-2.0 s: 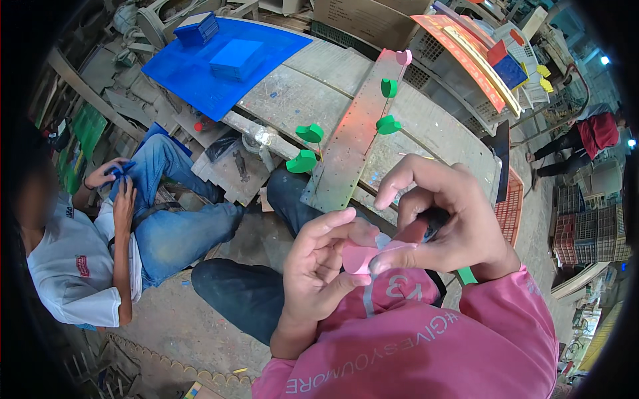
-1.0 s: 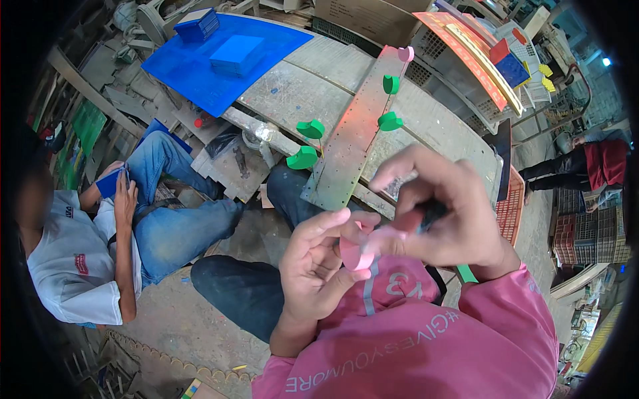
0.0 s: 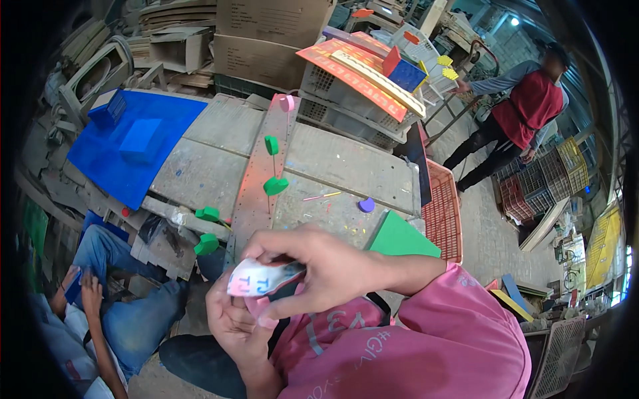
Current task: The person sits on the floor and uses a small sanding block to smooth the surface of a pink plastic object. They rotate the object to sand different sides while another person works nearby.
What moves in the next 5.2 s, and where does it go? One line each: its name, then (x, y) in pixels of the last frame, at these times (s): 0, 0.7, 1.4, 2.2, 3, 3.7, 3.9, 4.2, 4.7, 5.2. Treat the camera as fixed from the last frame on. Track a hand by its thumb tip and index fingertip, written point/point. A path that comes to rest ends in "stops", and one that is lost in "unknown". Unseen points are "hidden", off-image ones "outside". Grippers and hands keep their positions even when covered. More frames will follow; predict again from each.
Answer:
pink rounded toy piece with a hole: (255, 303) (298, 235) (341, 238) (316, 266) (300, 272) (281, 261) (287, 264) (292, 265) (310, 276) (311, 279)
folded piece of sandpaper: (262, 278) (318, 178) (361, 188) (346, 228) (337, 270) (327, 284) (345, 272) (322, 249) (316, 227) (321, 210)
left hand: (274, 318)/(223, 272) (315, 255)/(268, 214) (360, 255)/(337, 222) (332, 278)/(313, 248) (311, 283)/(291, 259) (298, 279)/(278, 251) (302, 282)/(279, 252) (307, 281)/(282, 254) (319, 294)/(301, 264) (319, 298)/(310, 263)
right hand: (267, 313)/(253, 267) (323, 207)/(309, 185) (351, 211)/(362, 197) (327, 247)/(344, 226) (346, 304)/(302, 249) (343, 315)/(290, 270) (348, 308)/(296, 255) (310, 263)/(305, 226) (311, 251)/(298, 207) (332, 269)/(288, 226)

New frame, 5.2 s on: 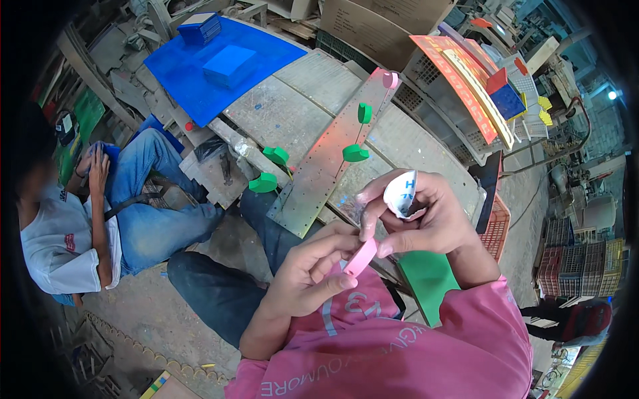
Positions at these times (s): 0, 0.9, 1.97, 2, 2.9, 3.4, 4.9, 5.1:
pink rounded toy piece with a hole: (360, 258) (367, 258) (340, 261) (340, 260) (333, 244) (340, 257) (328, 244) (328, 242)
folded piece of sandpaper: (402, 196) (413, 196) (392, 239) (390, 238) (368, 262) (383, 224) (368, 253) (363, 263)
left hand: (358, 280)/(365, 242) (369, 300)/(354, 251) (349, 292)/(333, 225) (348, 292)/(331, 222) (348, 281)/(303, 197) (340, 301)/(314, 202) (334, 277)/(300, 198) (336, 279)/(300, 201)
right hand: (385, 257)/(364, 197) (383, 244)/(377, 175) (365, 250)/(386, 246) (363, 250)/(386, 246) (342, 269)/(372, 260) (358, 234)/(385, 232) (344, 259)/(376, 257) (339, 267)/(371, 264)

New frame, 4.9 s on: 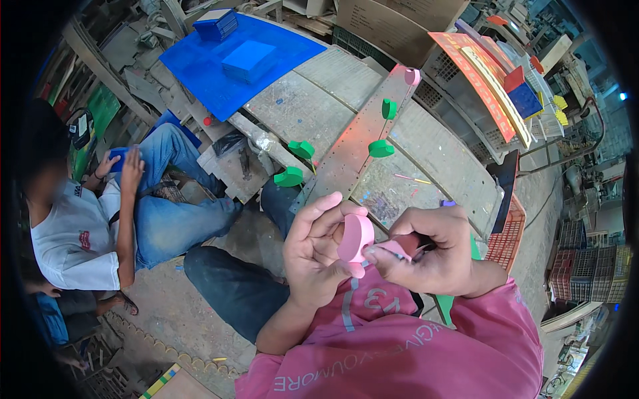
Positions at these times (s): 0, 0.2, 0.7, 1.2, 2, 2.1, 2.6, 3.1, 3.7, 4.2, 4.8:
pink rounded toy piece with a hole: (356, 239) (356, 238) (354, 230) (354, 226) (351, 224) (353, 227) (333, 223) (325, 233) (355, 231) (349, 240) (340, 235)
folded piece of sandpaper: (397, 248) (392, 259) (394, 230) (391, 229) (386, 188) (393, 175) (366, 207) (372, 219) (418, 197) (379, 197) (387, 222)
left hand: (363, 273)/(328, 193) (364, 275)/(329, 196) (364, 264)/(330, 193) (365, 255)/(331, 193) (356, 251)/(329, 190) (355, 253)/(330, 190) (329, 242)/(330, 188) (313, 234)/(339, 197) (326, 241)/(341, 194) (357, 273)/(346, 212) (354, 264)/(312, 197)
right hand: (373, 255)/(405, 253) (368, 263)/(399, 260) (374, 238)/(402, 236) (370, 232)/(395, 227) (363, 218)/(374, 193) (366, 210)/(373, 183) (350, 234)/(345, 194) (347, 238)/(348, 199) (374, 230)/(376, 188) (364, 219)/(357, 199) (366, 228)/(372, 222)

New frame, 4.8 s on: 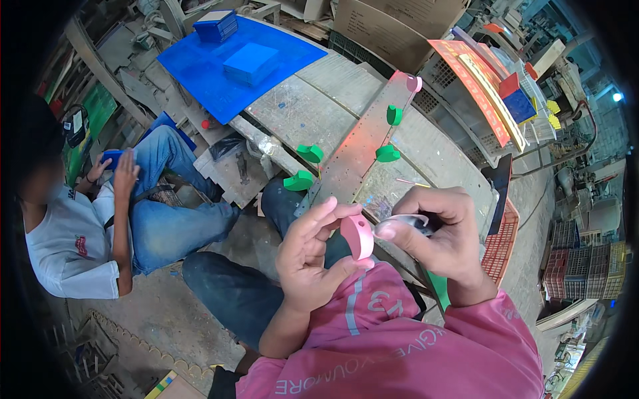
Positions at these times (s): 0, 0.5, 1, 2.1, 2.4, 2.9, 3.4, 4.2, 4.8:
pink rounded toy piece with a hole: (357, 237) (344, 233) (347, 240) (355, 244) (356, 247) (348, 250) (347, 251) (347, 245) (348, 244)
folded piece of sandpaper: (404, 223) (386, 250) (387, 263) (435, 196) (423, 213) (385, 261) (376, 270) (380, 251) (375, 260)
left hand: (371, 265)/(331, 200) (357, 258)/(307, 198) (356, 265)/(304, 209) (351, 271)/(328, 206) (351, 273)/(334, 209) (355, 284)/(336, 227) (356, 279)/(339, 228) (354, 274)/(340, 225) (353, 273)/(339, 224)
right hand: (385, 229)/(389, 225) (359, 256)/(376, 248) (356, 264)/(377, 255) (424, 230)/(433, 191) (429, 233)/(416, 223) (391, 270)/(379, 262) (387, 274)/(373, 271) (394, 258)/(376, 257) (394, 273)/(378, 262)

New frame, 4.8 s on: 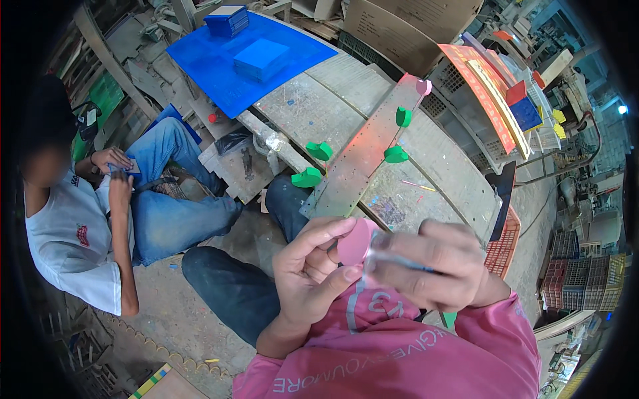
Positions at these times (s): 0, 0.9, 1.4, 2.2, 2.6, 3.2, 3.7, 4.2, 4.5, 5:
pink rounded toy piece with a hole: (355, 242) (369, 256) (363, 251) (359, 248) (368, 254) (361, 255) (362, 258) (367, 266) (373, 263) (366, 268)
folded piece of sandpaper: (382, 259) (421, 177) (405, 259) (389, 258) (403, 252) (394, 245) (388, 274) (401, 236) (418, 223) (419, 208)
left hand: (359, 272)/(348, 222) (359, 276)/(348, 218) (358, 280)/(343, 219) (360, 272)/(340, 213) (362, 273)/(347, 208) (367, 275)/(345, 207) (363, 280)/(350, 211) (366, 289)/(354, 216) (371, 291)/(360, 214) (365, 294)/(348, 208)
right hand: (400, 273)/(386, 260) (422, 211)/(427, 171) (416, 271)/(402, 263) (407, 262)/(384, 265) (410, 264)/(402, 262) (407, 265)/(387, 263) (412, 284)/(395, 273) (415, 257)/(403, 256) (396, 288)/(424, 183) (415, 231)/(415, 204)

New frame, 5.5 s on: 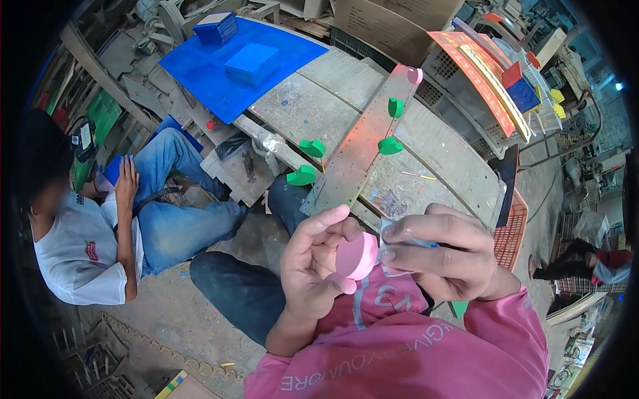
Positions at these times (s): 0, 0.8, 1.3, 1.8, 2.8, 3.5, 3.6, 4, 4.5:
pink rounded toy piece with a hole: (356, 256) (349, 249) (367, 254) (372, 263) (375, 267) (368, 254) stops
folded piece of sandpaper: (395, 246) (383, 242) (393, 207) (407, 231) (408, 238) (422, 237) (414, 239) (399, 263) (394, 274)
left hand: (356, 292)/(332, 202) (353, 284)/(333, 209) (365, 284)/(343, 207) (349, 279)/(357, 207) (357, 272)/(357, 221) (376, 280)/(360, 217) (377, 282)/(359, 214) (374, 297)/(337, 207) (376, 291)/(332, 207)
right hand: (410, 265)/(392, 256) (399, 254)/(379, 253) (377, 275)/(382, 168) (389, 278)/(393, 178) (386, 297)/(411, 178) (419, 251)/(422, 226) (425, 249)/(413, 235) (410, 274)/(397, 270) (413, 273)/(400, 274)

